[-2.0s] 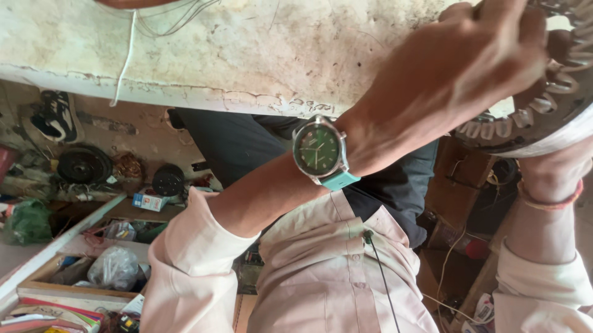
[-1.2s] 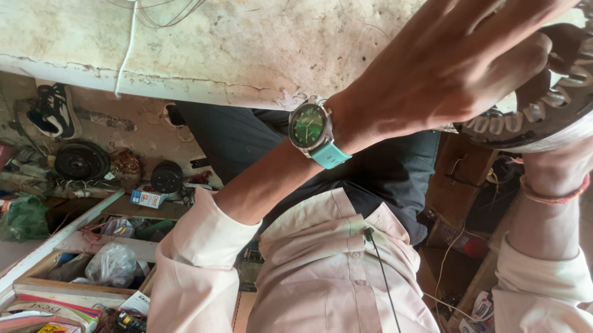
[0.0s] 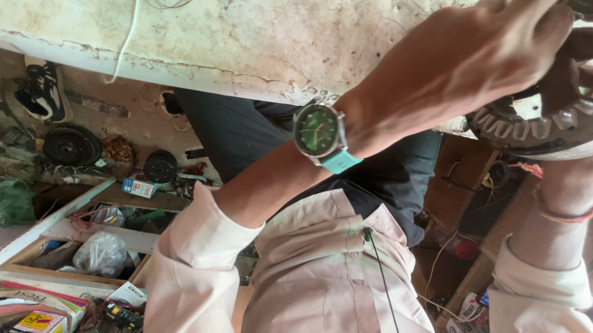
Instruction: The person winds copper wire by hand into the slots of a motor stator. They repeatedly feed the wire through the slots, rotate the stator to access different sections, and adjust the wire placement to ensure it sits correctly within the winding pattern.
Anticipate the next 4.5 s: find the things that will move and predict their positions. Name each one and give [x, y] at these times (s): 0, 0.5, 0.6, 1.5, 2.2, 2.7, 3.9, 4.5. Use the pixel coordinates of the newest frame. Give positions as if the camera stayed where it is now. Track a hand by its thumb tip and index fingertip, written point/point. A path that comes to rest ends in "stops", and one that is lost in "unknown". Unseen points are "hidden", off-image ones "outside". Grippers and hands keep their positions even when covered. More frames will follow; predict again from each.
round slotted metal motor stator: [547, 100] [548, 101] [545, 101] [552, 99] [566, 95] [545, 82] [551, 77] [545, 79]
left hand: [490, 29]/[538, 6] [504, 24]/[542, 7] [500, 12]/outside [510, 12]/outside [540, 30]/[542, 14] [510, 19]/[508, 8] [506, 26]/outside [507, 20]/outside
right hand: outside/[562, 51] [575, 87]/[564, 48] [579, 87]/[563, 49] [587, 78]/[571, 49] [570, 92]/[569, 48] outside/[572, 58] [555, 69]/[551, 52] [573, 21]/[566, 2]

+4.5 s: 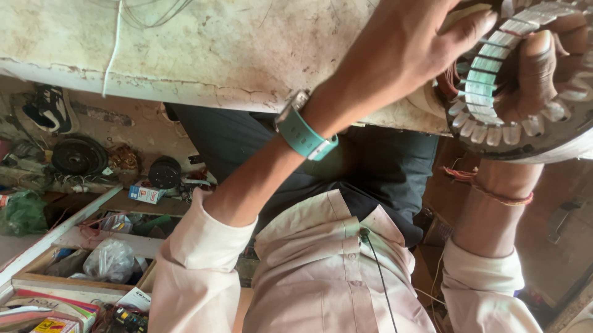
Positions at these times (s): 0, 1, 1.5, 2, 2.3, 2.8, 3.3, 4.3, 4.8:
round slotted metal motor stator: [524, 79] [531, 63] [525, 63] [537, 61] [542, 60] [533, 65] [537, 63] [545, 64] [549, 63]
small white insulation strip: hidden hidden hidden hidden [487, 17] [488, 22] [487, 23] [484, 25] [492, 29]
right hand: [547, 20]/[541, 1] [541, 43]/[522, 29] [564, 33]/[540, 15] [564, 35]/[537, 15] [558, 36]/[530, 16] [548, 43]/[517, 26] [549, 37]/[516, 20] [478, 54]/[567, 9] [515, 67]/[551, 18]

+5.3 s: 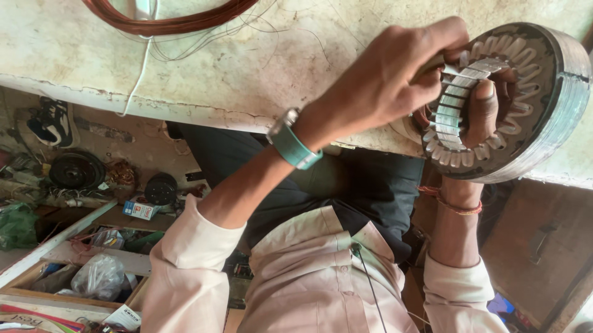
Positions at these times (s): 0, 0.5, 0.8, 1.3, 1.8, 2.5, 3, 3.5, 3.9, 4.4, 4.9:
round slotted metal motor stator: [506, 102] [500, 99] [504, 102] [503, 102] [503, 102] [483, 108] [430, 111] [420, 110] [458, 112] [475, 105] [488, 104]
left hand: [435, 72]/[450, 60] [449, 67]/[463, 36] [456, 75]/[484, 37] [461, 69]/[489, 14] [440, 72]/[466, 43] [444, 70]/[458, 38] [421, 81]/[447, 41] [410, 83]/[423, 65] [440, 81]/[456, 42] [429, 95]/[455, 34] [435, 93]/[471, 36]
right hand: [488, 83]/[491, 60] [490, 84]/[490, 72] [499, 87]/[491, 64] [501, 87]/[483, 66] [494, 92]/[479, 69] [470, 104]/[481, 65] [455, 102]/[455, 73] [461, 107]/[463, 75] [474, 115]/[468, 80] [507, 103]/[518, 67] [473, 105]/[477, 51]

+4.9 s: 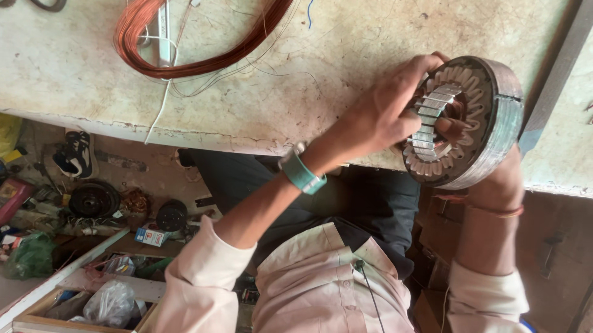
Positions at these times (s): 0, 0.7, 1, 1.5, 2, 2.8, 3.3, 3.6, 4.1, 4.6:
round slotted metal motor stator: [462, 122] [465, 125] [459, 128] [461, 125] [477, 128] [471, 109] [471, 106] stops
left hand: [418, 114]/[440, 66] [413, 116]/[435, 71] [413, 115]/[430, 65] [408, 121]/[413, 63] [401, 173]/[417, 67] [411, 166]/[406, 68] [411, 159]/[401, 67] [410, 162]/[402, 78] stops
right hand: [447, 124]/[447, 78] [484, 101]/[454, 76] [482, 116]/[462, 102] [507, 130]/[521, 87] [572, 111]/[516, 56] [532, 142]/[534, 80] [495, 171]/[548, 105] [502, 164]/[554, 107] [484, 167]/[545, 104] [496, 171]/[550, 110]

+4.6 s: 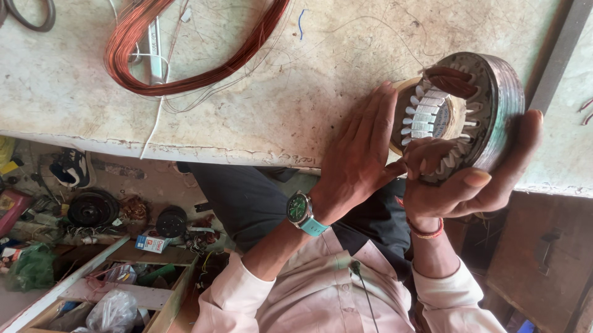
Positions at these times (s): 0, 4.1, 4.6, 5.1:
copper wire coil: [192, 51] [192, 51] [187, 53] [179, 55]
right hand: [487, 183]/[538, 121] [461, 136]/[488, 127] stops

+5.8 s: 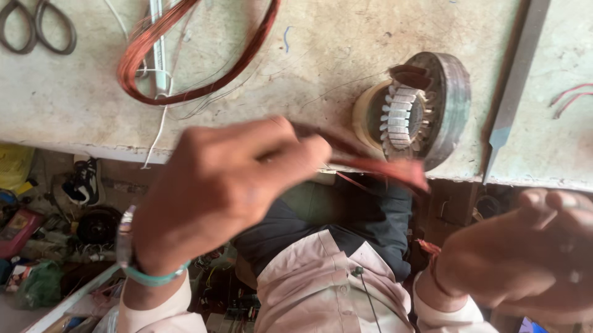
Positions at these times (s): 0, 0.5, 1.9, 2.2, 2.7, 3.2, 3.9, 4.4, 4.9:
copper wire coil: [329, 148] [305, 166] [265, 186] [268, 194] [286, 192] [323, 197] [268, 178] [291, 167] [292, 161]
left hand: [312, 153]/[315, 153] [273, 148]/[252, 141] [278, 183]/[301, 153] [256, 129]/[288, 129] [294, 109]/[319, 146] [337, 144]/[355, 148] [161, 148]/[187, 168] [194, 126]/[219, 130] [330, 144]/[339, 115]
right hand: [537, 218]/[585, 207] [382, 236]/[366, 188] [367, 261]/[360, 242] [337, 265]/[329, 259] [353, 242]/[363, 197] [361, 199]/[345, 208] [389, 192]/[368, 210] [382, 196]/[369, 213] [381, 202]/[366, 217]

